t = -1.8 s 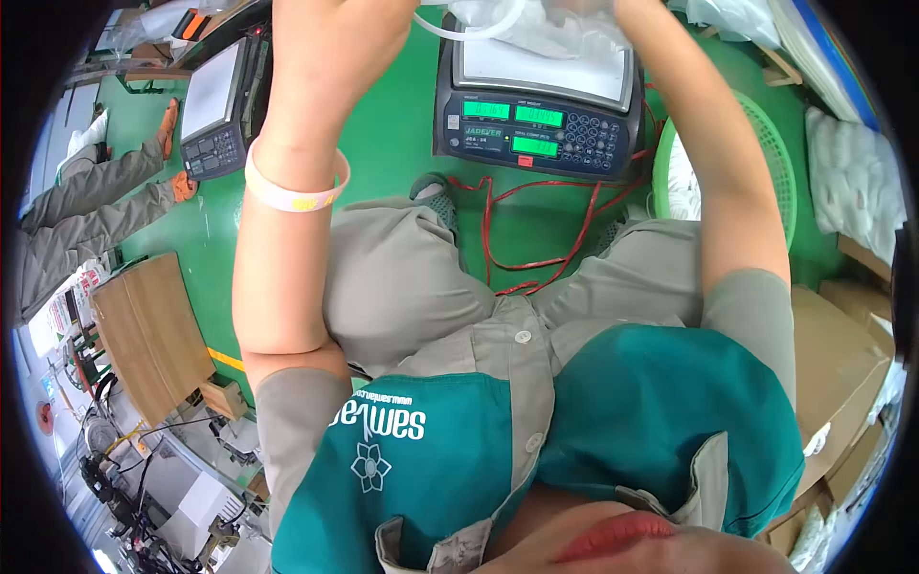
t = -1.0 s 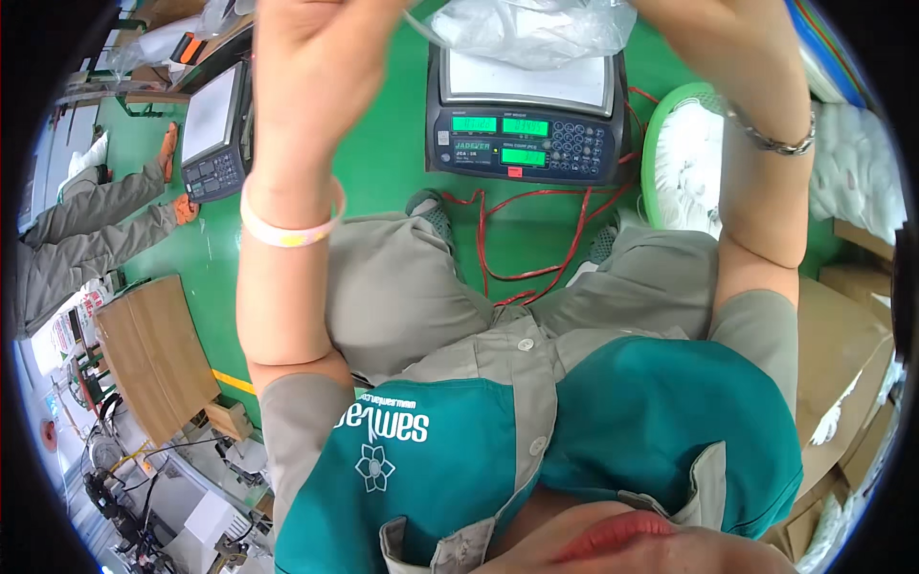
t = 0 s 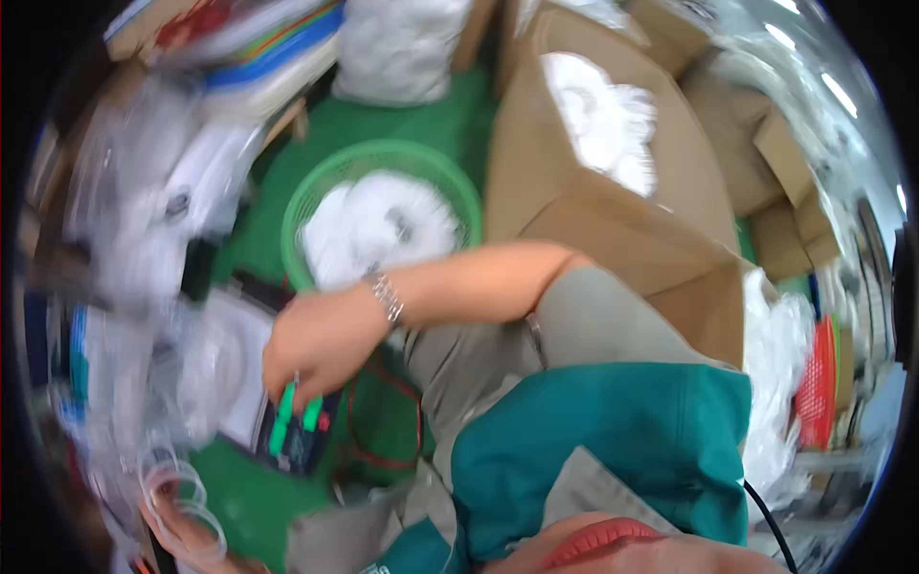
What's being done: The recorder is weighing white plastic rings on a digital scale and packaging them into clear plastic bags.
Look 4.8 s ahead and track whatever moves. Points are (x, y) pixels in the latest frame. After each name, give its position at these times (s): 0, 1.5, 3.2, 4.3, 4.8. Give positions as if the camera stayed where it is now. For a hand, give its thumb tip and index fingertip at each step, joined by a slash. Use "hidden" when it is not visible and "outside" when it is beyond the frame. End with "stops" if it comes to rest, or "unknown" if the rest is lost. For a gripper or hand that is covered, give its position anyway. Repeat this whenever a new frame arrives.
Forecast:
clear plastic bag of white rings: (179, 380) hidden (196, 476) stops
clear plastic bag: hidden (540, 327) (289, 311) (308, 422) (341, 499)
few white plastic rings: (179, 509) hidden (239, 357) (305, 282) (438, 238)
right hand: (307, 399)/(291, 388) (527, 307)/(534, 307) (276, 110)/(269, 122) (254, 307)/(260, 313) (431, 226)/(439, 224)

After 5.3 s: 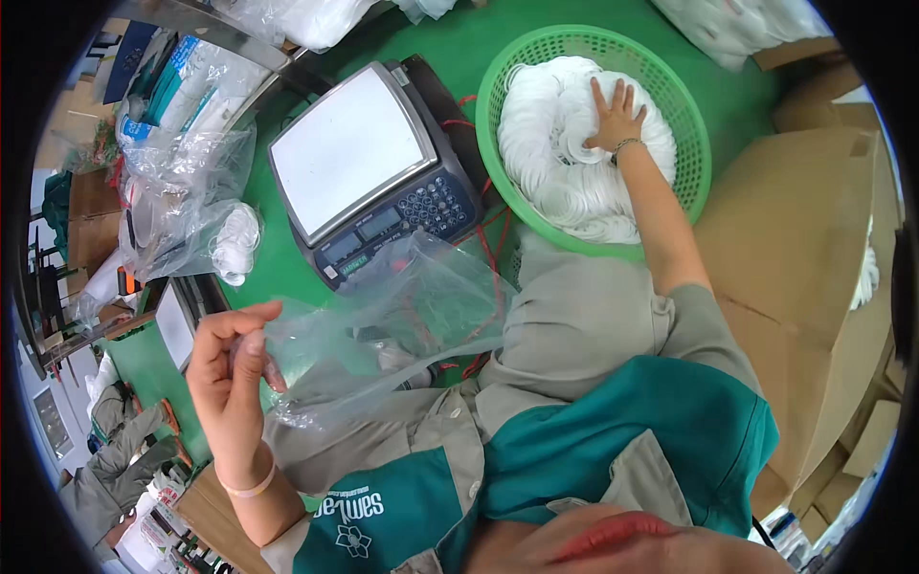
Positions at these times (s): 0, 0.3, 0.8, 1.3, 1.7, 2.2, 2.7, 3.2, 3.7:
clear plastic bag: (385, 330) (387, 281) (392, 280) (386, 261) (382, 275) (378, 244) (377, 243) (346, 299) (244, 257)
bundle of white plastic rings: hidden (599, 106) (601, 98) (498, 96) (412, 281) (387, 260) (387, 266) (360, 322) (265, 298)
bundle of white plastic rings: hidden hidden hidden hidden hidden (599, 92) (606, 94) (340, 206) (234, 262)
left hand: (253, 333)/(254, 324) (263, 328)/(272, 323) (287, 327)/(306, 281) (348, 301)/(311, 208) (358, 338)/(314, 208) (308, 326)/(273, 216) (310, 321)/(274, 210) (306, 314)/(255, 177) (55, 340)/(55, 186)
right hand: (590, 146)/(590, 80) (580, 139)/(572, 86) (598, 120)/(613, 91) (519, 111)/(523, 34) (458, 267)/(425, 253) (583, 106)/(622, 83) (603, 104)/(621, 94) (374, 235)/(329, 188) outside

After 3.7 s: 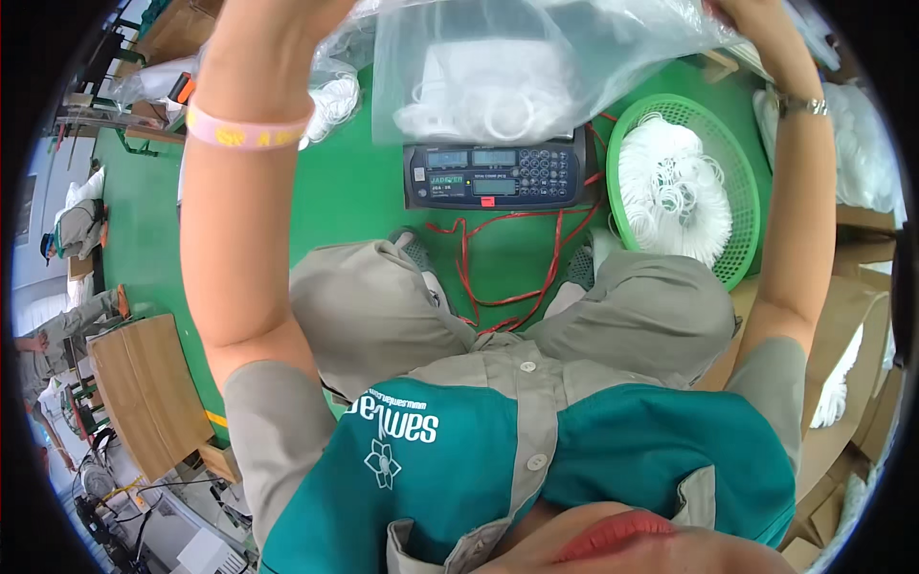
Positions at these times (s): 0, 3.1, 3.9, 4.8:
clear plastic bag: (503, 69) (489, 73) (509, 34) (544, 118)
small bunch of white plastic rings: hidden hidden (506, 30) (476, 55)
left hand: outside (480, 24)/outside outside (443, 5)/outside
right hand: outside (513, 45)/(511, 62) (499, 25)/(490, 21) (518, 15)/(486, 6)

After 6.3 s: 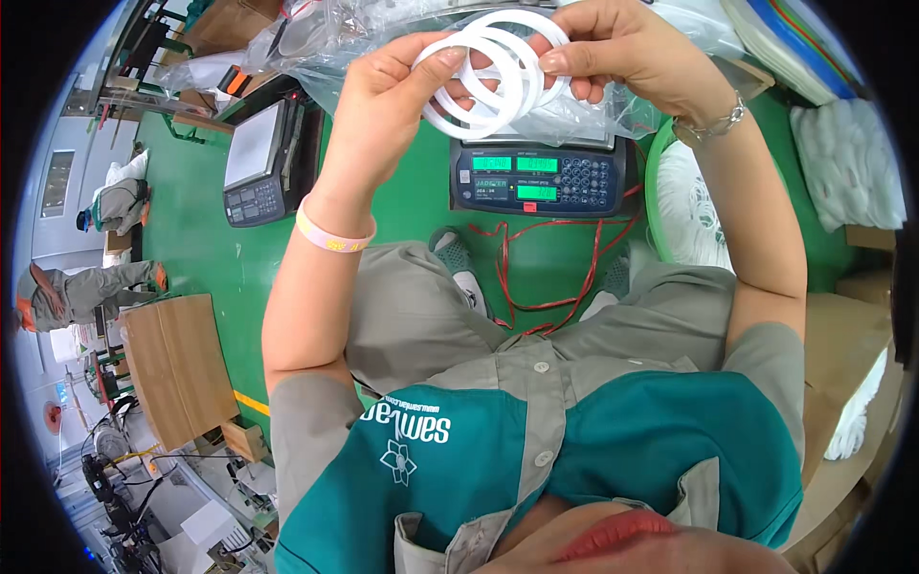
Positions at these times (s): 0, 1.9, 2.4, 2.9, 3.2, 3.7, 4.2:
clear plastic bag: (553, 108) (538, 100) (536, 96) (499, 80) (356, 115) (369, 130) (372, 110)
small bunch of white plastic rings: (491, 72) (379, 139) (382, 139) (326, 57) (310, 74) (296, 90) (403, 88)
left hand: (462, 52)/(481, 50) (425, 114)/(390, 45) (436, 121)/(404, 58) (302, 1)/outside (217, 34)/(233, 25) (309, 36)/(312, 24) (390, 68)/(397, 43)

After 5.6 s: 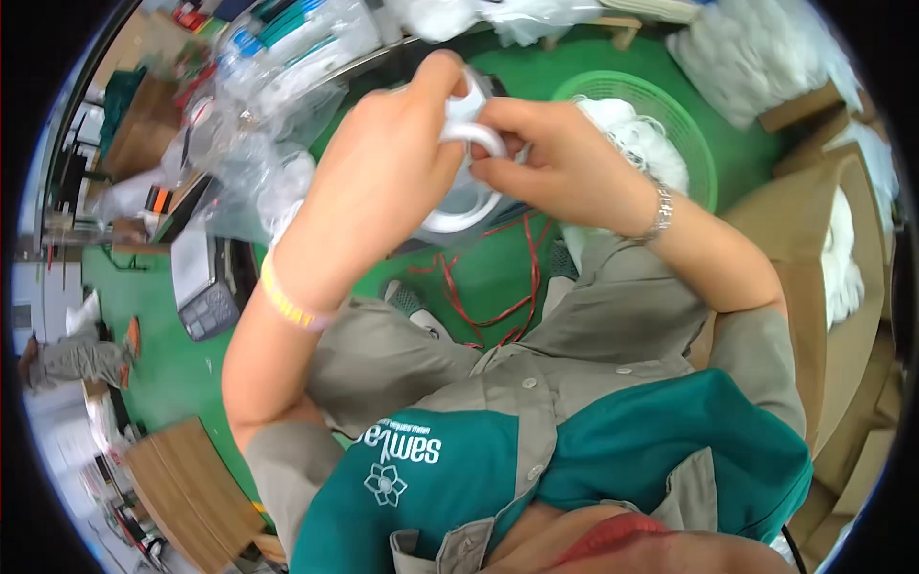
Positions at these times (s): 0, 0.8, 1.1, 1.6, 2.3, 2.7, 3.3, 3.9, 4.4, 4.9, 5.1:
clear plastic bag: (467, 165) (512, 159) (509, 171) (518, 157) (508, 157) (490, 148) (490, 155) (479, 161) (468, 164) (439, 203) (432, 212)
small bunch of white plastic rings: (462, 175) (601, 87) (571, 170) (560, 138) (622, 108) (611, 136) hidden hidden (697, 94) (624, 40) (593, 33)
single white plastic ring: hidden (458, 151) (486, 164) (516, 121) hidden hidden hidden hidden hidden hidden hidden
large bundle of white plastic rings: hidden hidden hidden hidden hidden hidden (577, 148) (625, 126) (639, 62) (520, 67) (485, 80)
left hand: (437, 132)/(455, 90) (443, 143)/(433, 137) (482, 154)/(473, 125) (462, 148)/(487, 120) (485, 142)/(454, 168) (425, 133)/(443, 114) (396, 144)/(407, 141) (390, 160)/(411, 155) (414, 149)/(428, 124) (403, 190)/(403, 169) (402, 203)/(395, 181)
right hand: (483, 175)/(480, 144) (617, 70)/(603, 73) (518, 160)/(507, 139) (527, 108)/(518, 103) (610, 84)/(599, 82) (598, 125)/(613, 116) (580, 153)/(566, 124) (634, 122)/(642, 104) (665, 61)/(634, 47) (562, 16)/(517, 30) (538, 20)/(486, 42)

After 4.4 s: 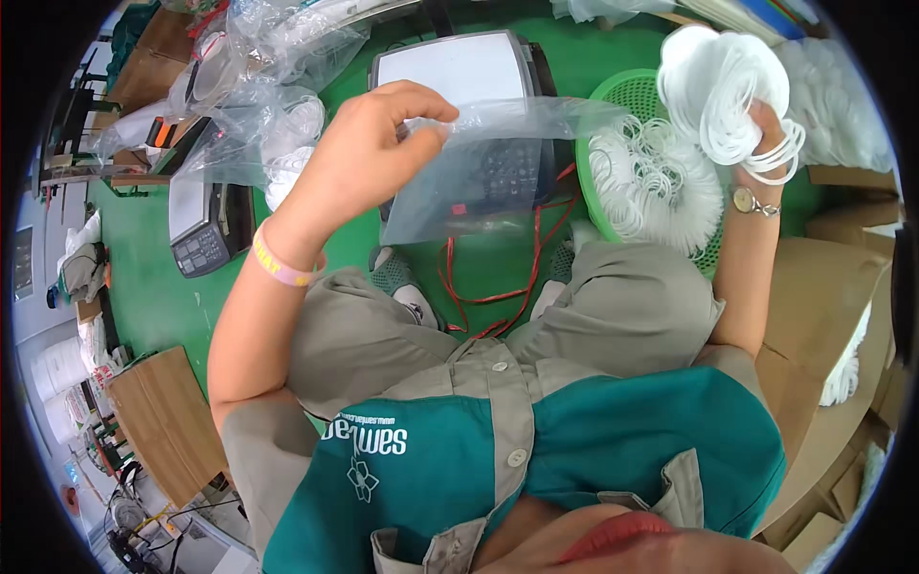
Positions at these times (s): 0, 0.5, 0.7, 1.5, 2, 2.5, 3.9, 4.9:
clear plastic bag: (481, 165) (439, 203) (428, 213) (451, 194) (469, 217) (489, 170) (419, 92) (420, 86)
small bunch of white plastic rings: (771, 151) (724, 76) (692, 60) (510, 173) (578, 155) hidden hidden outside
large bundle of white plastic rings: (718, 89) (573, 64) (520, 77) (451, 179) (480, 257) (510, 196) (400, 119) (405, 108)
left hand: (418, 136)/(442, 105) (399, 181)/(404, 155) (394, 198)/(393, 167) (400, 248)/(397, 113) (381, 259)/(402, 124) (367, 204)/(406, 99) outside outside
right hand: (749, 100)/(717, 70) (650, 15)/(582, 14) (618, 14)/(533, 25) (448, 175)/(433, 144) (562, 134)/(541, 137) (609, 173)/(602, 125) outside outside

